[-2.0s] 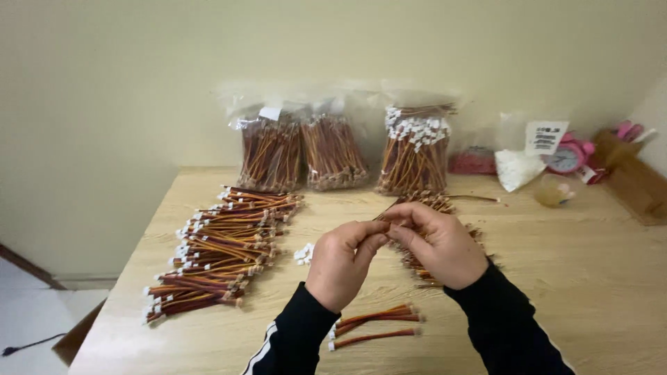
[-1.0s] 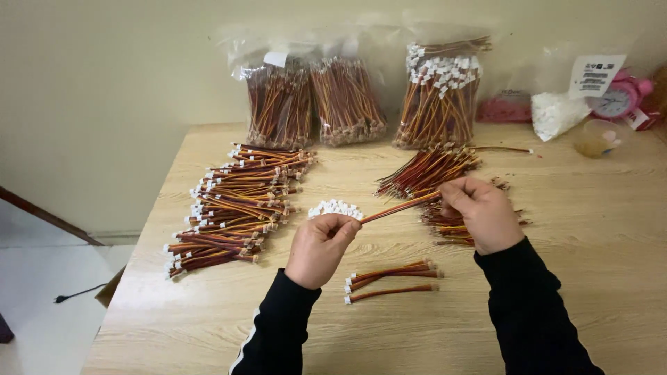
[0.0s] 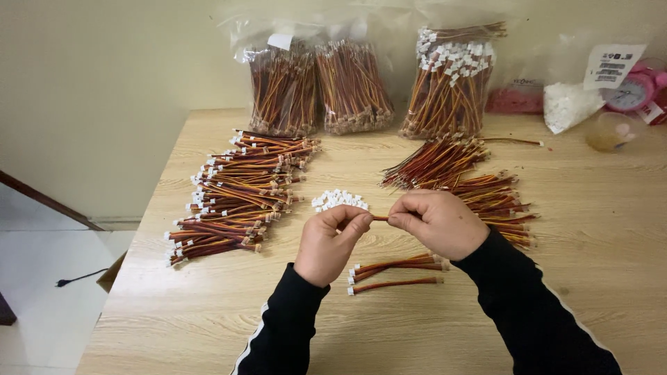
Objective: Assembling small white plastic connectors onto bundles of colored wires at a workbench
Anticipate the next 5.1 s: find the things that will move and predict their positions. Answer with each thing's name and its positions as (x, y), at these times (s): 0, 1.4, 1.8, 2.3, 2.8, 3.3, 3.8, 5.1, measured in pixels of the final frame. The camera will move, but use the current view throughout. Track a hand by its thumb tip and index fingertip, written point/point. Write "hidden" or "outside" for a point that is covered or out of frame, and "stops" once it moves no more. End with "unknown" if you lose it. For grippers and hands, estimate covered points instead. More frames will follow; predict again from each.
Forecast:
red, orange and brown wire bundle: (415, 220) (412, 227) (415, 230) (413, 236) stops
left hand: (370, 218)/(371, 218) (346, 227)/(341, 224) (352, 227)/(349, 217) (365, 228)/(365, 224) (369, 240)/(366, 223) (372, 248)/(368, 230) (364, 239)/(369, 226) (364, 237)/(368, 226)
right hand: (390, 217)/(392, 223) (388, 223)/(386, 226) (392, 230)/(390, 232) (389, 238)/(388, 244) (393, 241)/(393, 250) (391, 242)/(395, 250) (393, 243)/(397, 249) (388, 240)/(394, 244)

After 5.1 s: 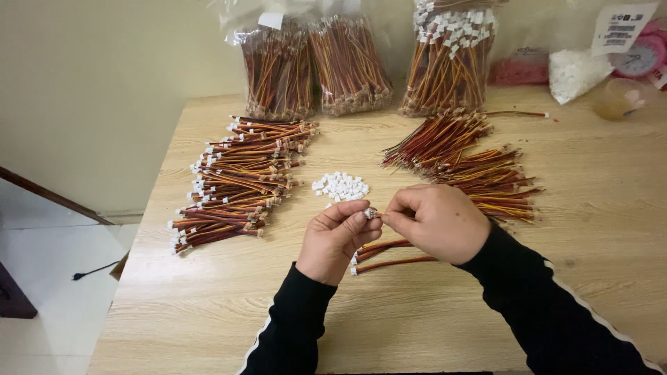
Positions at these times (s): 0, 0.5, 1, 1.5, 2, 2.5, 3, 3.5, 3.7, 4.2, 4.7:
red, orange and brown wire bundle: (417, 216) (419, 216) (420, 214) (422, 212) (423, 213) (425, 213) (432, 212) (431, 213) (429, 213) (426, 211) (424, 209)
right hand: (388, 218)/(393, 222) (388, 219)/(395, 222) (391, 218)/(396, 222) (393, 216)/(398, 223) (391, 216)/(398, 219) (390, 216)/(398, 217) (396, 209)/(405, 215) (394, 211)/(405, 218) (393, 211)/(398, 213) (394, 210)/(398, 217) (388, 213)/(393, 216)

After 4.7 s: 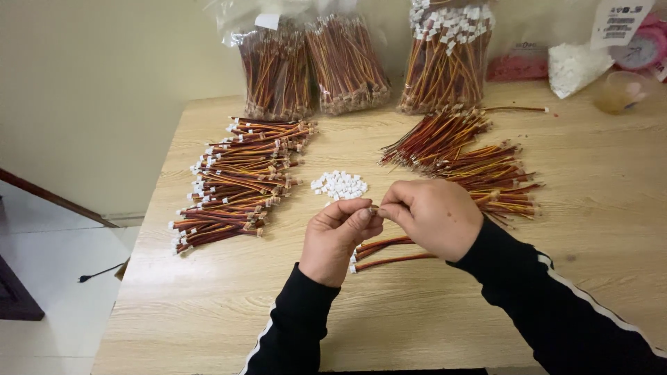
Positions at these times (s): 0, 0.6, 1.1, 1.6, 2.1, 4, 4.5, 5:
red, orange and brown wire bundle: (422, 205) (418, 210) (414, 212) (414, 213) (415, 214) (396, 238) stops
small white plastic connector: (371, 208) (367, 205) (364, 211) (368, 212) (367, 214) (361, 242) stops
red, orange and brown wire bundle: hidden hidden hidden hidden hidden hidden (445, 131) (399, 172)
right hand: (384, 209)/(390, 213) (376, 208)/(388, 217) (381, 216)/(386, 218) (380, 214)/(383, 216) (382, 213)/(388, 218) (468, 147)/(468, 138) (472, 137)/(473, 138) (429, 171)/(429, 159)

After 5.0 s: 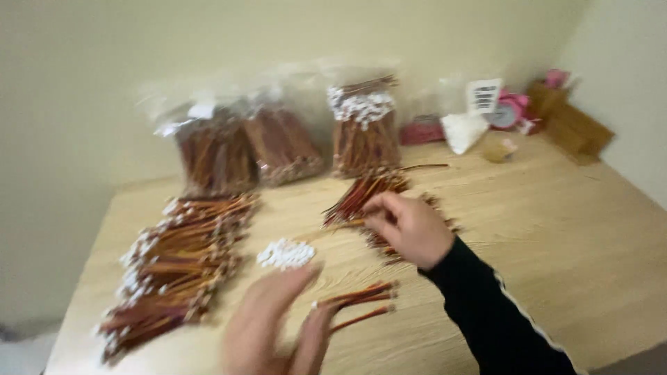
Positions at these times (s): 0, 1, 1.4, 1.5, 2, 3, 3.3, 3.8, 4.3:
red, orange and brown wire bundle: (342, 225) (357, 261) (357, 267) (369, 264) (362, 273) (364, 266) (363, 269) stops
left hand: (340, 285)/(325, 253) (312, 284)/(318, 285) (324, 281)/(327, 282) (329, 282)/(331, 282) (335, 278)/(333, 272) (332, 263)/(333, 266) (328, 269)/(329, 272) (315, 258)/(318, 261) (315, 260)/(324, 261)
right hand: (368, 221)/(366, 211) (392, 230)/(391, 241) (348, 263)/(350, 252) (339, 274)/(339, 270) (340, 273)/(339, 278) (339, 265)/(339, 273) (338, 266)/(340, 273) (339, 265)/(340, 272) (340, 267)/(341, 279)

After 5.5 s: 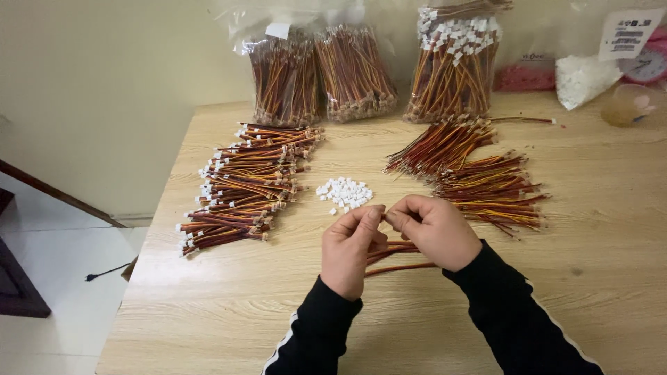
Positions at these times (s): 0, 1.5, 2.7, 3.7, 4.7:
red, orange and brown wire bundle: (415, 219) (415, 235) (410, 223) (414, 232) (425, 235)
small white plastic connector: (333, 210) (333, 210) hidden (370, 232) (373, 231)
left hand: (375, 212)/(381, 210) (381, 232)/(379, 235) (342, 206)/(343, 207) (362, 226)/(372, 223) (364, 228)/(371, 223)
right hand: (390, 214)/(389, 221) (396, 233)/(396, 239) (386, 221)/(385, 230) (393, 233)/(394, 241) (391, 230)/(398, 235)

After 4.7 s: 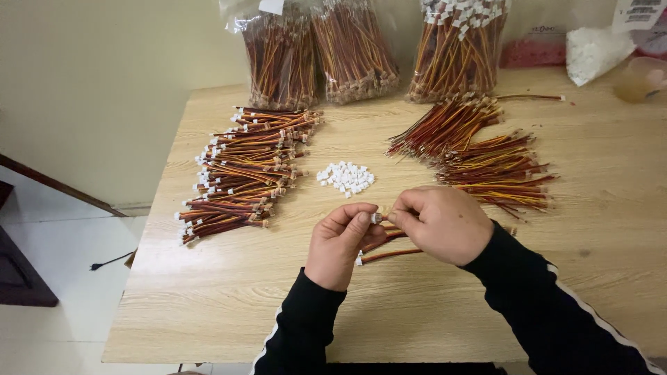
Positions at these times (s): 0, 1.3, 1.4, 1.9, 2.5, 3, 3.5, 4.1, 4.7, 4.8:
red, orange and brown wire bundle: (429, 221) (446, 223) (446, 224) (446, 227) (436, 222) (431, 215) (428, 214) (417, 214) (426, 215) (426, 215)
small white plastic connector: (375, 218) (380, 221) (383, 220) (388, 222) (389, 219) (385, 214) (382, 214) (369, 209) (382, 212) (382, 212)
left hand: (366, 215)/(373, 210) (373, 220)/(379, 212) (374, 219)/(380, 212) (381, 220)/(385, 212) (385, 220)/(387, 211) (377, 214)/(381, 206) (375, 214)/(380, 206) (364, 206)/(369, 198) (375, 211)/(380, 203) (375, 211)/(380, 203)
right hand: (394, 216)/(401, 221) (399, 220)/(411, 225) (400, 220)/(412, 225) (405, 220)/(411, 227) (401, 222)/(405, 222) (401, 216)/(403, 221) (400, 213)/(399, 221) (415, 212)/(414, 219) (398, 215)/(400, 218) (396, 215)/(400, 221)

